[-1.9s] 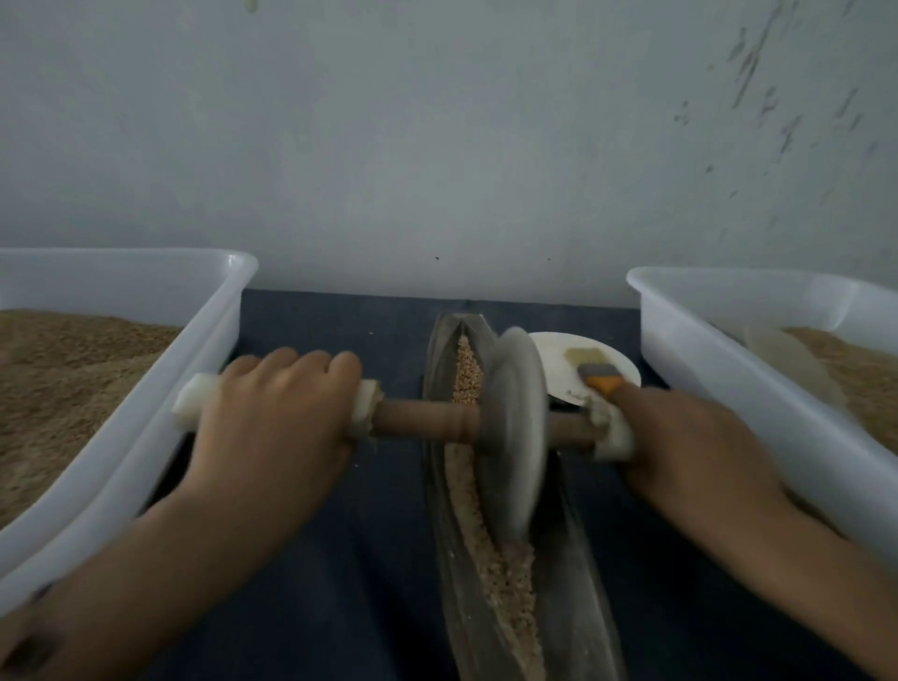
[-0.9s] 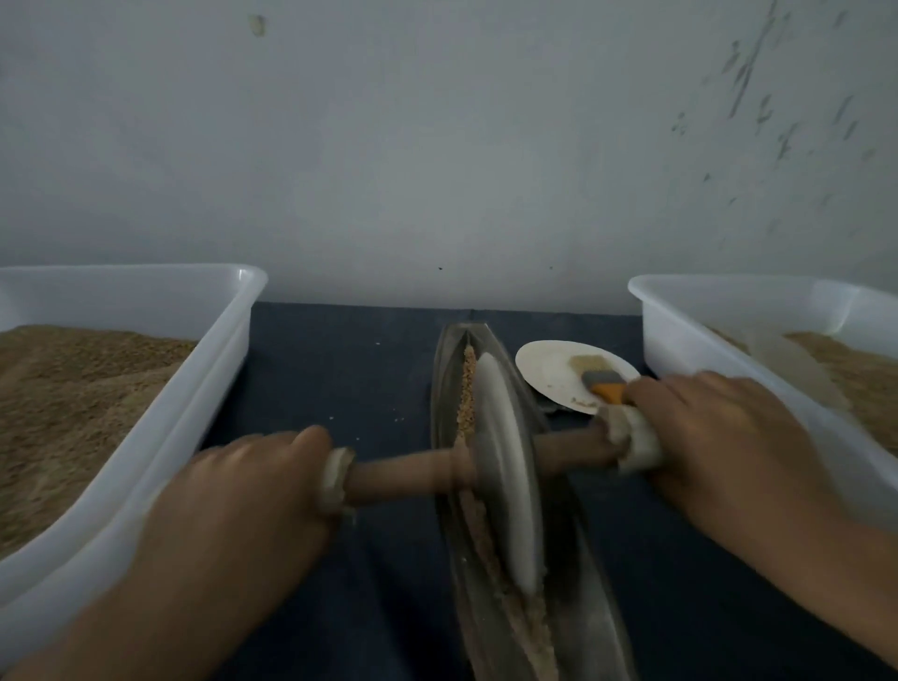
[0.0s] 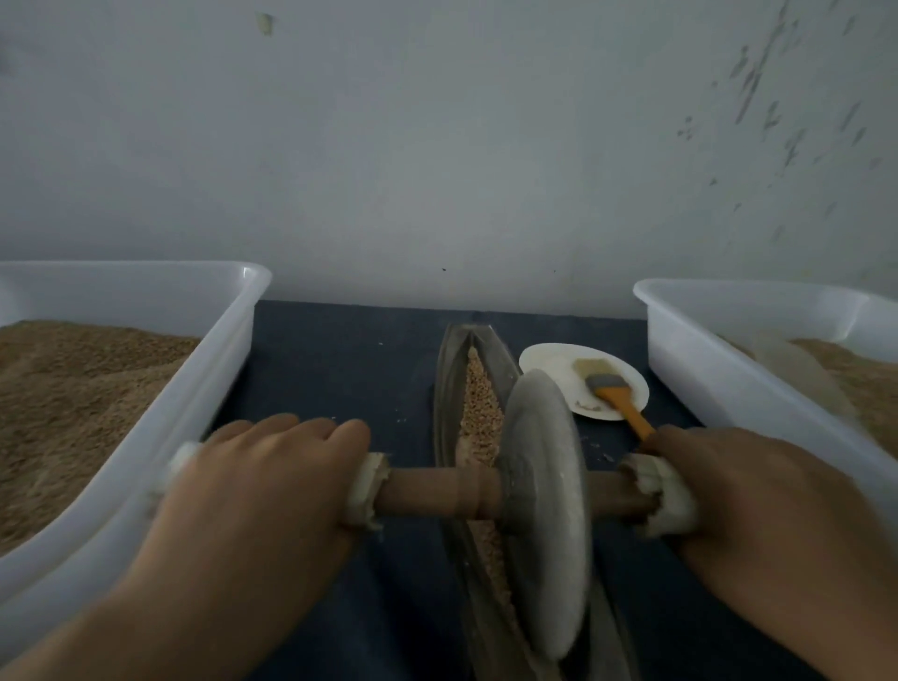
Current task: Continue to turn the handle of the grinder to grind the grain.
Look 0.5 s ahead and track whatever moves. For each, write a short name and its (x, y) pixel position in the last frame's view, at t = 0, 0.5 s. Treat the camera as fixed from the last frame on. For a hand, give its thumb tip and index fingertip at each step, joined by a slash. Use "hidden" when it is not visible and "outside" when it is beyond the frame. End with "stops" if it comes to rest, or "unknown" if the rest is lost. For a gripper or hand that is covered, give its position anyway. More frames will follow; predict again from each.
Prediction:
metal grinding wheel with wooden handles: (542, 503) (496, 373)
left hand: (332, 560)/(338, 513) (361, 395)/(363, 377)
right hand: (641, 545)/(631, 496) (586, 379)/(585, 368)

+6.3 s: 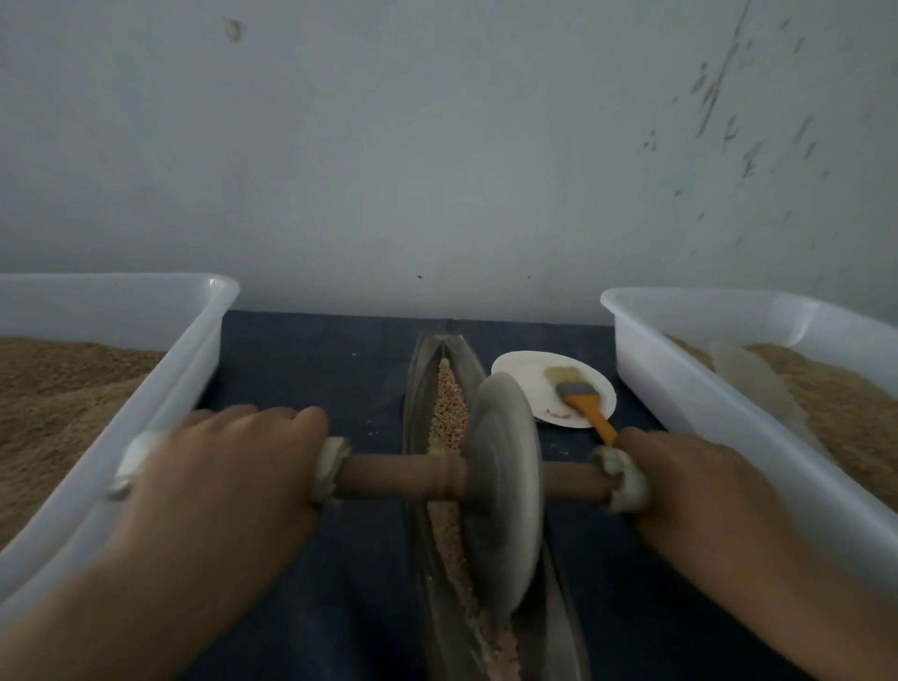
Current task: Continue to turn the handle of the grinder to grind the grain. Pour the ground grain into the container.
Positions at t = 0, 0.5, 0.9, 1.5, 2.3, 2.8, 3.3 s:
metal grinding wheel with wooden handles: (502, 484) (471, 409) (492, 372) (516, 409) (281, 375) (281, 391) (277, 389)
boat-shaped metal grinding trough: (470, 534) (470, 534) (470, 534) (470, 534) (470, 534) (470, 534) (484, 520)
left hand: (319, 470)/(306, 456) (363, 401)/(356, 402) (360, 360)/(347, 363) (359, 424)/(328, 434) (301, 508)/(288, 493) (311, 490)/(287, 486) (308, 492)/(264, 451)
right hand: (612, 492)/(614, 479) (557, 411)/(562, 395) (606, 389)/(628, 378) (624, 383)/(636, 388) (420, 313)/(428, 307) (568, 528)/(591, 558) (528, 500)/(522, 547)

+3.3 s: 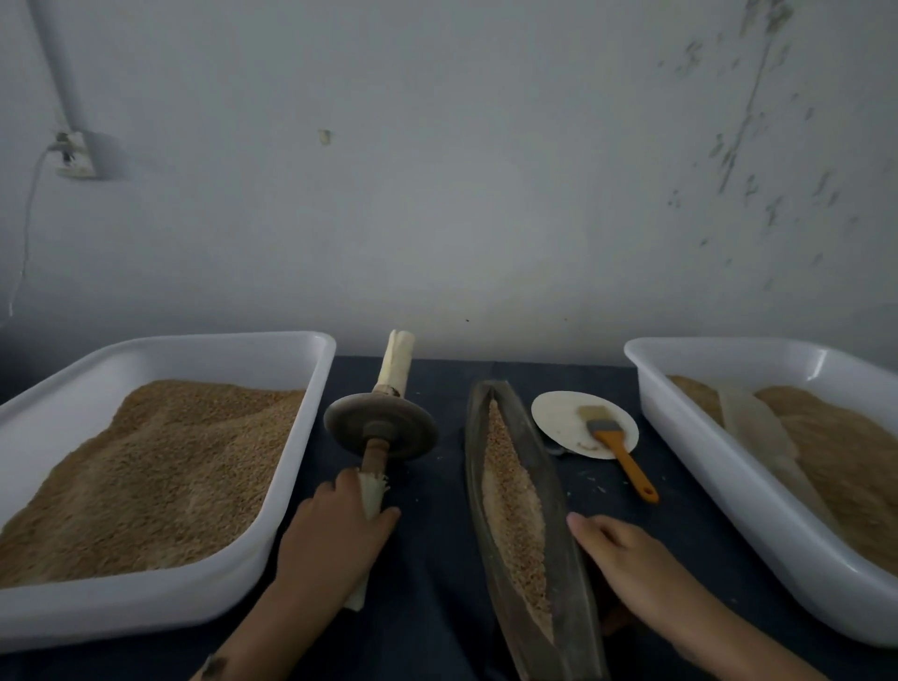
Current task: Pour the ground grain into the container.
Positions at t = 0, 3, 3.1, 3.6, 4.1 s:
boat-shaped metal grinding trough: (526, 520) (11, 423) (6, 428) (1, 443) (8, 426)
orange-handled brush: (613, 442) (127, 387) (102, 398) (118, 422) (55, 422)
left hand: (400, 499)/(367, 470) (30, 393)/(60, 373) (26, 402)/(61, 378) (16, 410)/(77, 389) (26, 396)/(63, 392)
right hand: (558, 511)/(555, 548) (168, 398)/(145, 386) (141, 412)/(121, 395) (162, 424)/(138, 428) (140, 433)/(132, 419)

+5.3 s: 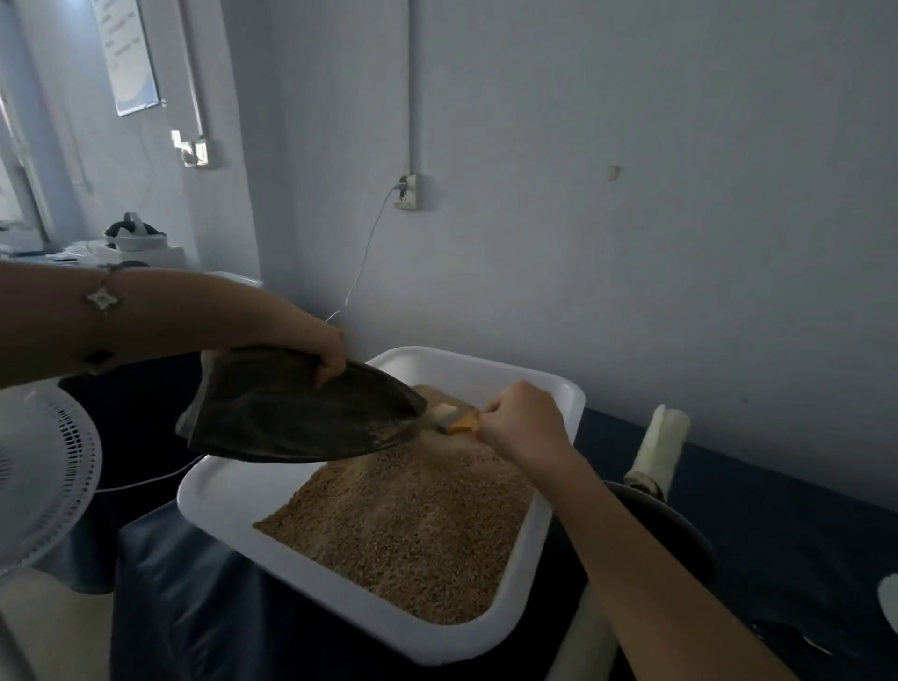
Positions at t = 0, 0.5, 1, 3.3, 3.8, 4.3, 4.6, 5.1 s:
boat-shaped metal grinding trough: hidden hidden (301, 402) hidden (649, 471) outside outside outside
orange-handled brush: hidden hidden (401, 423) (486, 381) (795, 323) outside outside outside

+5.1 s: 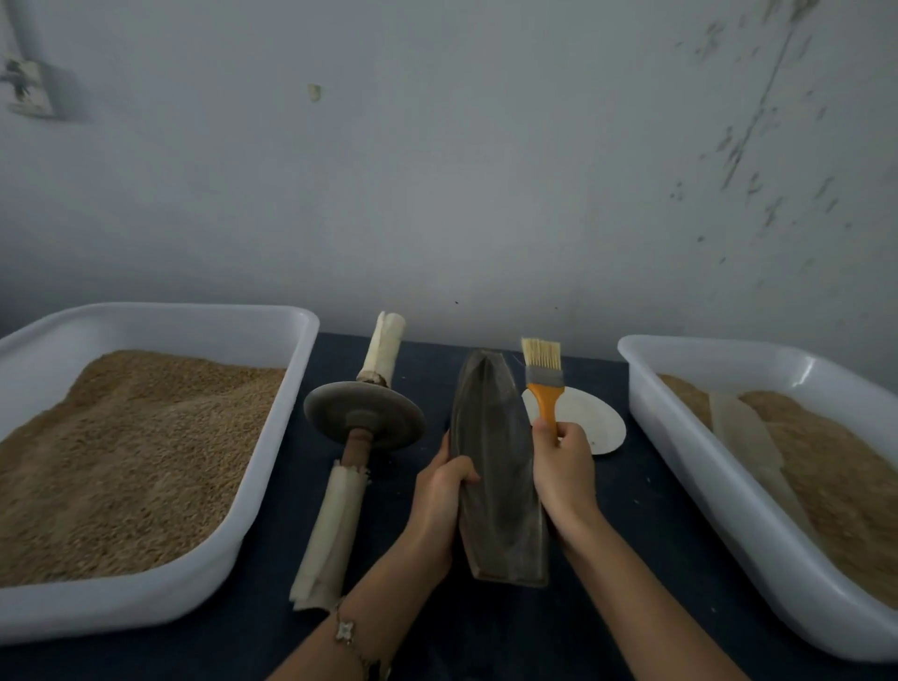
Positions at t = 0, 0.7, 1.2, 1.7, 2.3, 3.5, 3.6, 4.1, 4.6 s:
metal grinding wheel with wooden handles: (365, 414) (365, 414) (365, 414) (365, 414) (365, 416) (500, 418) (496, 423) (495, 429) (499, 434)
boat-shaped metal grinding trough: (495, 466) (502, 473) (501, 478) (500, 493) stops
orange-handled brush: (544, 386) (546, 394) (596, 366) (584, 423) hidden (624, 481) hidden hidden hidden
left hand: (480, 477)/(476, 433) (478, 476)/(488, 447) (474, 475)/(485, 454) (469, 435)/(459, 430) (375, 486)/(286, 430) (407, 413)/(420, 408) (407, 420)/(416, 414) (407, 423)/(414, 408) (405, 445)/(421, 411)
right hand: (541, 418)/(535, 431) (542, 422)/(537, 434) (586, 399)/(575, 416) (604, 438)/(601, 446) (411, 337)/(355, 307) (558, 427)/(568, 418) (548, 435)/(560, 424) (553, 439)/(558, 429) (558, 457)/(547, 406)

